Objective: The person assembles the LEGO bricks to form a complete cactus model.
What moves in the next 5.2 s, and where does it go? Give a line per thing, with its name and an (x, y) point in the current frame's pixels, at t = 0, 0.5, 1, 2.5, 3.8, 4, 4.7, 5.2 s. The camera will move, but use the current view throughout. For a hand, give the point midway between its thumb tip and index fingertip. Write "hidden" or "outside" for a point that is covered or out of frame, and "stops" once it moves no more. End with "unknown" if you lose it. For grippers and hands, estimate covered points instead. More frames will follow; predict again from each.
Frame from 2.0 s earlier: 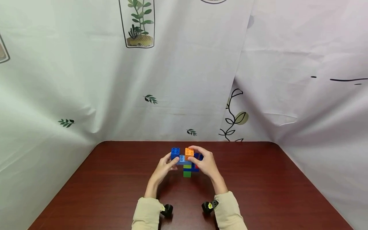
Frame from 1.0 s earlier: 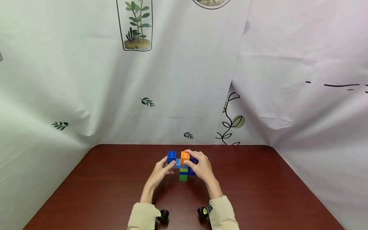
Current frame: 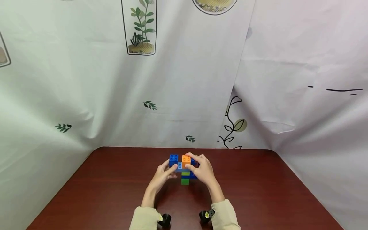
blue square LEGO brick: (195, 161) (195, 161) (195, 161) (195, 161) (195, 158) (195, 158) (195, 157) (197, 153)
right hand: (183, 161) (186, 156) (195, 149) (205, 153) (192, 158) (191, 158) (193, 157) (198, 152)

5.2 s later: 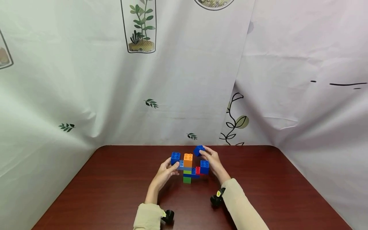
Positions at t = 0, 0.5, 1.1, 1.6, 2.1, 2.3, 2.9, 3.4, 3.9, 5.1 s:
blue square LEGO brick: (199, 151) (199, 147) (195, 147) (192, 150) (190, 150) stops
right hand: (200, 150) (200, 146) (195, 144) (190, 146) (187, 146) (187, 147) (184, 148) stops

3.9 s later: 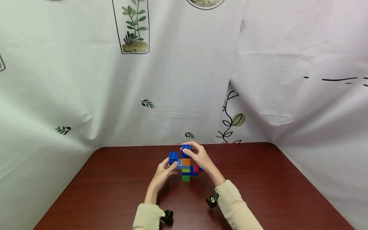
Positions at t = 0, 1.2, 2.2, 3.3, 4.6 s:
blue square LEGO brick: (186, 151) (186, 152) (187, 152) (192, 147) (191, 145)
right hand: (180, 149) (180, 149) (181, 151) (188, 142) (194, 145)

